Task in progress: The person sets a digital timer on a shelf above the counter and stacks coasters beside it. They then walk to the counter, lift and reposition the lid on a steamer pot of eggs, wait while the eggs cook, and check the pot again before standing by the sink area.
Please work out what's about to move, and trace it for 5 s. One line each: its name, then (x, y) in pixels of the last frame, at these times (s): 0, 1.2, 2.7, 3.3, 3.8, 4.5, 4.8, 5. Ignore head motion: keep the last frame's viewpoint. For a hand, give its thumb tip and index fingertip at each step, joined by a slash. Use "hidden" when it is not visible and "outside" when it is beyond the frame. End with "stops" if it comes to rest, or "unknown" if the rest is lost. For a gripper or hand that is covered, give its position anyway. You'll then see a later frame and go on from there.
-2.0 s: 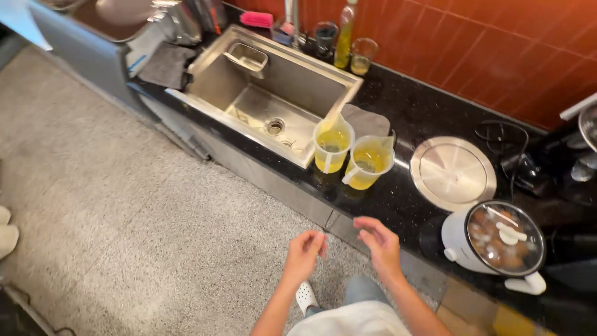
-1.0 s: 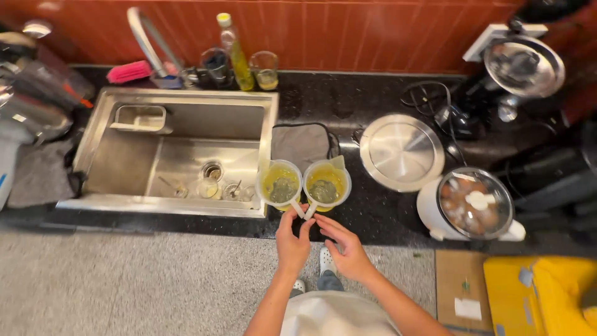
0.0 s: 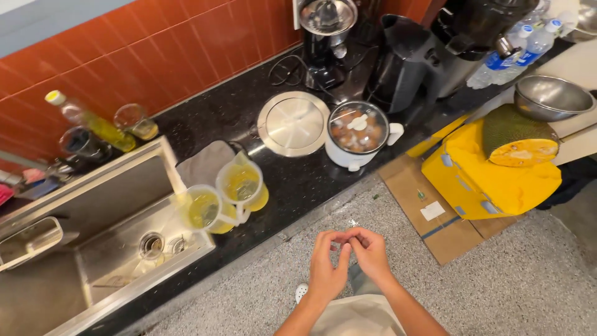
glass pot lid with white knob: (358, 128) (365, 124) stops
left hand: (346, 247)/(342, 235) (365, 124)/(370, 117) (369, 125)/(366, 118) (365, 121)/(369, 115) (365, 121)/(366, 116) (373, 115)/(370, 112) (380, 136)/(374, 130) (353, 155)/(351, 151)
right hand: (349, 239)/(344, 239) (402, 137)/(401, 126) (397, 138)/(395, 131) (399, 136)/(396, 130) (400, 134)/(397, 129) (407, 138)/(404, 135) (419, 145)/(422, 160) (402, 133)/(399, 152)

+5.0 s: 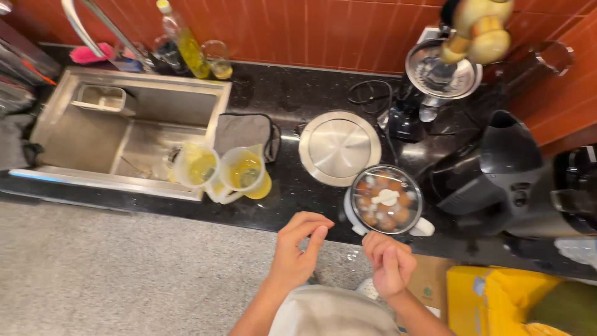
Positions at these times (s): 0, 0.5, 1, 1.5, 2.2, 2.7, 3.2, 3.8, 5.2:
left hand: (325, 230)/(329, 225) (390, 281)/(405, 251) outside outside unknown
right hand: (390, 249)/(378, 261) (429, 278)/(399, 270) outside outside unknown

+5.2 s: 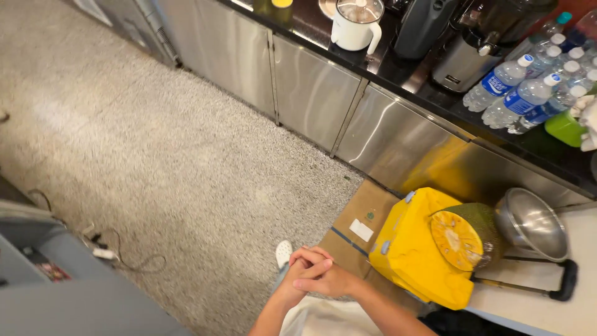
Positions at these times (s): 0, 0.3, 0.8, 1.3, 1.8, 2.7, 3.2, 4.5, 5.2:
left hand: (330, 263)/(330, 261) (304, 191)/(304, 195) (309, 107)/(308, 113) (320, 37)/(320, 45) (301, 2)/(307, 12) (304, 22)/(311, 33) outside/(323, 8) outside/(305, 7) outside
right hand: (299, 288)/(294, 267) (270, 205)/(269, 191) (284, 108)/(283, 110) (296, 38)/(296, 42) outside (292, 13)/(286, 19) outside/(295, 1) outside/(300, 17) outside

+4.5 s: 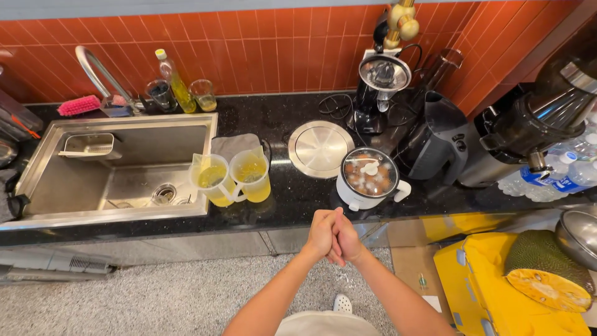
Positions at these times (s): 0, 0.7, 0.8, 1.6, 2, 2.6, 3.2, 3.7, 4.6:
left hand: (337, 207)/(342, 230) (373, 210)/(375, 197) (377, 209)/(379, 199) (365, 161)/(367, 156) (371, 159)/(369, 155) stops
right hand: (344, 210)/(345, 246) (380, 208)/(376, 205) (386, 207)/(384, 204) (381, 163)/(380, 157) (383, 163)/(382, 159) (385, 161)/(386, 157) (383, 163)/(382, 158) (384, 161)/(382, 157) (414, 161)/(411, 160)

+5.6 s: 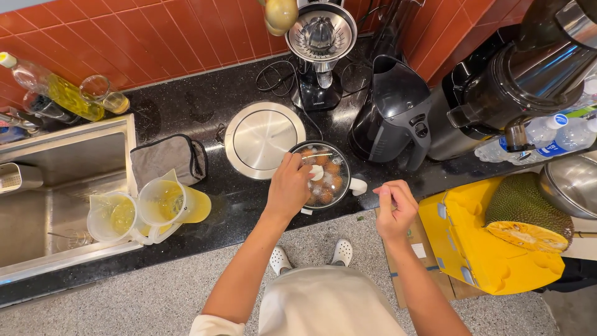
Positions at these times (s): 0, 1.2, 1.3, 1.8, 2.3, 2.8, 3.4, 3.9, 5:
left hand: (308, 177)/(309, 173) (306, 176)/(309, 170) (305, 174)/(310, 167) (311, 183)/(305, 167) (267, 270)/(268, 263) outside outside outside outside
right hand: (383, 187)/(378, 191) (366, 188)/(361, 192) (365, 189)/(361, 193) (358, 196)/(355, 200) (273, 252)/(271, 256) (159, 329)/(154, 329) outside outside outside

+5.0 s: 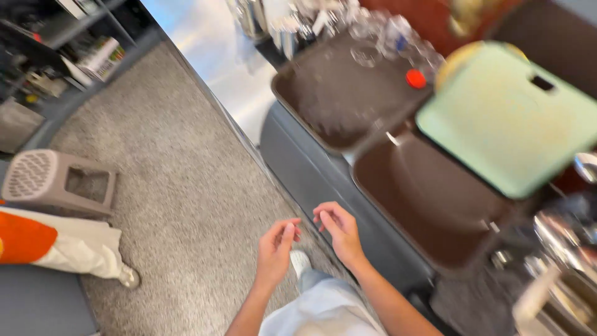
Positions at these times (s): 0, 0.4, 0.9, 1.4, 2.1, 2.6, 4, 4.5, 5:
left hand: (291, 227)/(300, 222) (228, 142)/(237, 141) (145, 54)/(156, 56) (99, 4)/(104, 4) outside outside outside outside outside
right hand: (324, 215)/(317, 214) (245, 128)/(245, 122) (165, 47)/(166, 45) outside outside outside outside outside outside

